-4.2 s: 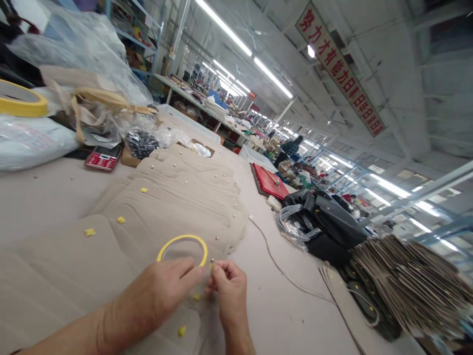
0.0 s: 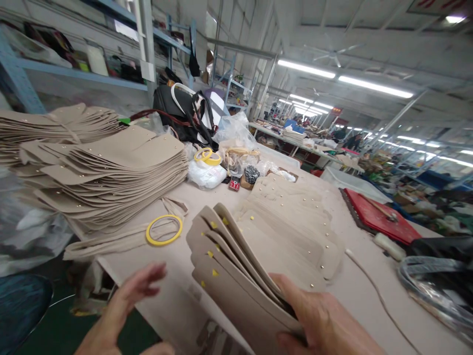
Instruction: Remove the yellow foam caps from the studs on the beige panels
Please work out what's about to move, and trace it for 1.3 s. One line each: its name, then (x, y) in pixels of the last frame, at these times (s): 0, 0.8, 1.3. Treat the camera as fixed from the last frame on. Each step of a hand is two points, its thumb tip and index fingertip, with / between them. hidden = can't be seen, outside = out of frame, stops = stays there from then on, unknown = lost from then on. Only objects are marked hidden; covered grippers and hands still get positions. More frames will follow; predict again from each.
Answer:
stack of beige panels: (244, 286) (238, 307) (234, 308)
left hand: (174, 320)/(154, 258) (212, 328)/(198, 256) (216, 324)/(213, 285)

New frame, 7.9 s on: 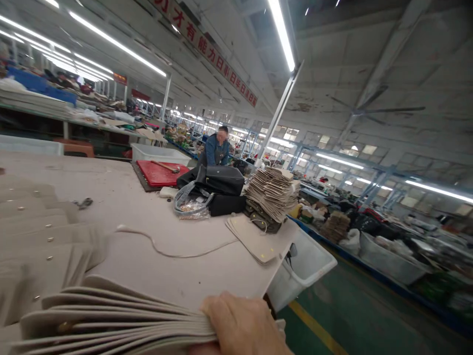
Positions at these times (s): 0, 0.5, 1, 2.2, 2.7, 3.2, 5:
stack of beige panels: (140, 323) (256, 243) (252, 233) (250, 236) (224, 236) stops
right hand: (189, 346)/(207, 323) (256, 234)/(254, 238) (255, 230)/(257, 235) (258, 227)/(258, 223) unknown

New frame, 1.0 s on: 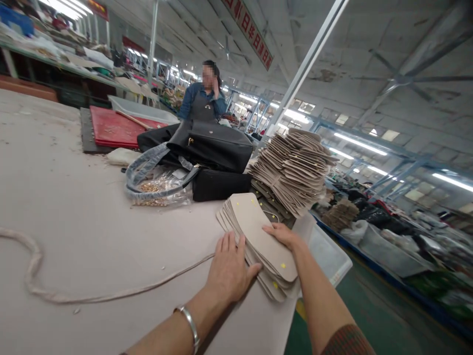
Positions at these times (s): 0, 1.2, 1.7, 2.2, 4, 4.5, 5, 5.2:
stack of beige panels: (259, 242) (256, 253) (233, 289) stops
left hand: (258, 265)/(241, 237) (232, 292)/(238, 261) unknown
right hand: (260, 230)/(262, 236) (270, 233)/(269, 223) unknown

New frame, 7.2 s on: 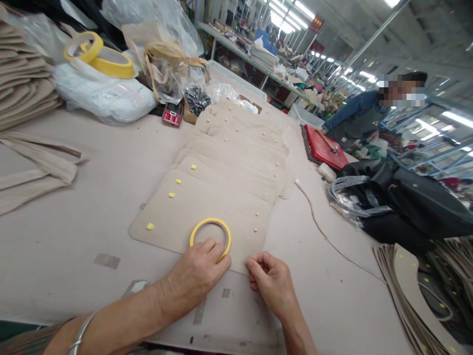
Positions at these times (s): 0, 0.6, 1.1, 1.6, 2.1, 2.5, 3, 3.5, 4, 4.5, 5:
yellow tape roll: (211, 240) (210, 241) (211, 239) (210, 260) (209, 255) (218, 239) (216, 239) (216, 240) (216, 239) (216, 239) (212, 249)
beige studded panel: (197, 229) (197, 229) (194, 233) (188, 240) stops
beige studded panel: (213, 202) (213, 202) (213, 202) (213, 202) (213, 202) (213, 202) (213, 202) (213, 202) (213, 202) (204, 212) (201, 231)
small yellow tape piece: hidden (249, 262) hidden hidden hidden (243, 273) stops
left hand: (221, 266)/(221, 269) (219, 266)/(220, 271) (220, 262)/(227, 264) (221, 278)/(237, 254) (221, 275)/(227, 285) (229, 261)/(229, 270) (227, 265)/(225, 269) (228, 266)/(225, 268) (228, 264)/(225, 268) (225, 261)/(226, 266) (224, 269)/(241, 248)
right hand: (248, 260)/(248, 269) (254, 272)/(250, 273) (250, 259)/(246, 265) (246, 283)/(240, 272) (241, 283)/(232, 284) (257, 243)/(254, 247) (253, 237)/(250, 244) (252, 237)/(251, 243) (256, 243)/(253, 245) (252, 241)/(249, 249) (245, 267)/(237, 259)

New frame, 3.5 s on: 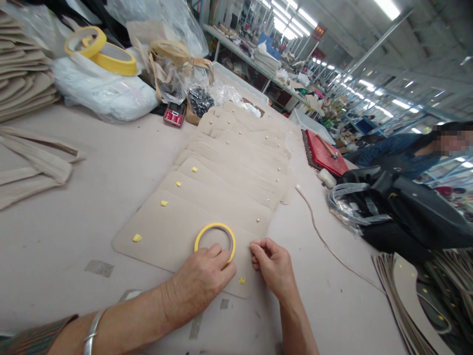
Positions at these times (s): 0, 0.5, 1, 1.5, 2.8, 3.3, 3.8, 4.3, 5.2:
yellow tape roll: (215, 246) (215, 245) (216, 245) (212, 258) (212, 236) (211, 237) (213, 232) (214, 245) (226, 242)
beige studded panel: (186, 246) (186, 246) (186, 246) (186, 246) (186, 246) (186, 246) (170, 280) (158, 305) (158, 305)
beige studded panel: (207, 214) (207, 214) (206, 217) (203, 240) (203, 240) (203, 240) (198, 241) (194, 260) (194, 260)
small yellow tape piece: (254, 247) (253, 246) hidden hidden (244, 280) stops
left hand: (227, 273)/(225, 276) (227, 271)/(224, 276) (225, 268)/(225, 274) (225, 280)/(243, 257) (222, 259)/(221, 262) (221, 262)/(221, 264) (221, 252)/(224, 257) (225, 264)/(238, 258) (238, 266)/(236, 278)
right hand: (253, 243)/(252, 250) (256, 250)/(253, 252) (252, 248)/(250, 256) (246, 277)/(238, 268) (252, 251)/(250, 255) (252, 251)/(254, 249) (249, 249)/(246, 253) (248, 272)/(242, 267) (252, 258)/(247, 263)

